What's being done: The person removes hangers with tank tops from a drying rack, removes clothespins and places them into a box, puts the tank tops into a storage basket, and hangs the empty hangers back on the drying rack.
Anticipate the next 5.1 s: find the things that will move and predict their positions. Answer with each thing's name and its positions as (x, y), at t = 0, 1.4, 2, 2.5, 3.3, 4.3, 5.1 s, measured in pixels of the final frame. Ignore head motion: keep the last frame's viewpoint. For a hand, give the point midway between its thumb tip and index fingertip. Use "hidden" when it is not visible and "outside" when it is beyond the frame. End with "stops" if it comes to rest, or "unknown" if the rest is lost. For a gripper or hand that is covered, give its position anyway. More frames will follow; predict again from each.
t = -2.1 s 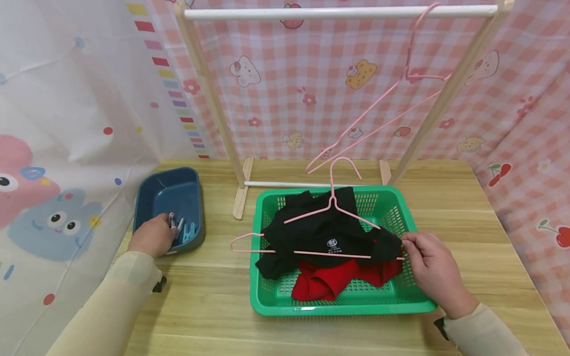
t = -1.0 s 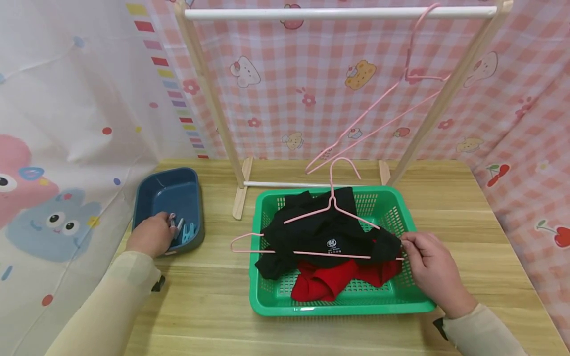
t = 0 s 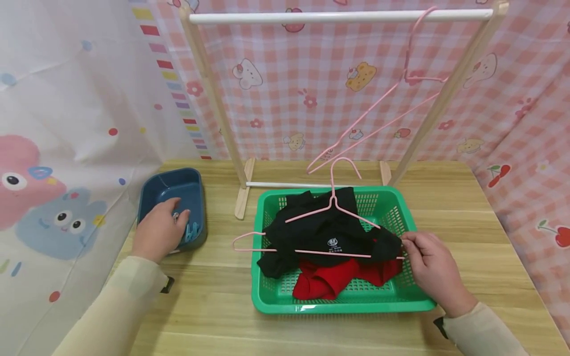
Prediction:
pink wire hanger: (333, 220) (343, 230) (355, 226) (363, 222) (372, 219) stops
left hand: (189, 204) (283, 237) (278, 236) (268, 230) (261, 227) (260, 229) (269, 230)
right hand: (395, 238) (399, 238) (411, 232) (419, 231) (429, 230) (431, 232) (426, 230)

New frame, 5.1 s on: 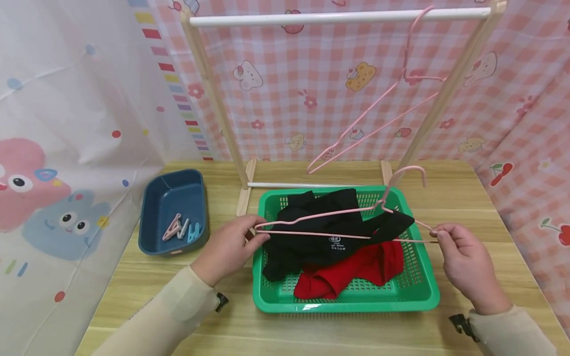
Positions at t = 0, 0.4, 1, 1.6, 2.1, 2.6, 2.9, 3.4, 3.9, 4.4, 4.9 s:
pink wire hanger: (376, 216) (367, 218) (353, 223) (336, 226) (329, 226) (323, 222) (320, 222) (314, 221) (307, 218) (301, 217) (295, 215)
left hand: (270, 230) (273, 231) (276, 237) (272, 247) (265, 245) (258, 243) (256, 243) (249, 241) (242, 240) (239, 241) (235, 240)
right hand: (427, 229) (423, 229) (412, 229) (401, 230) (393, 224) (389, 225) (378, 226) (380, 226) (388, 225) (394, 225) (395, 228)

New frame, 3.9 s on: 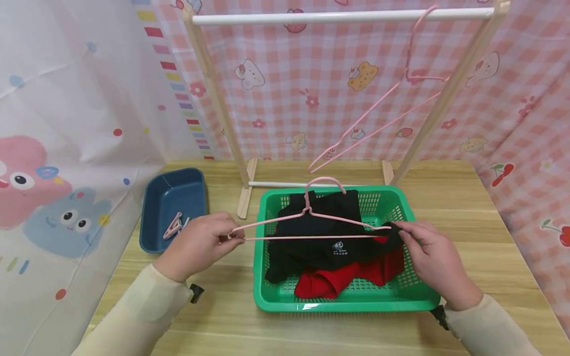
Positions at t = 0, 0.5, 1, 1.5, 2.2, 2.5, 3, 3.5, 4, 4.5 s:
pink wire hanger: (308, 218) (302, 216) (297, 214) (287, 199) (267, 168) (258, 157) (244, 145) (244, 140) (258, 124) (271, 101)
left hand: (244, 239) (240, 240) (236, 239) (234, 232) (227, 218) (226, 215) (224, 212) (226, 207) (234, 195) (240, 174)

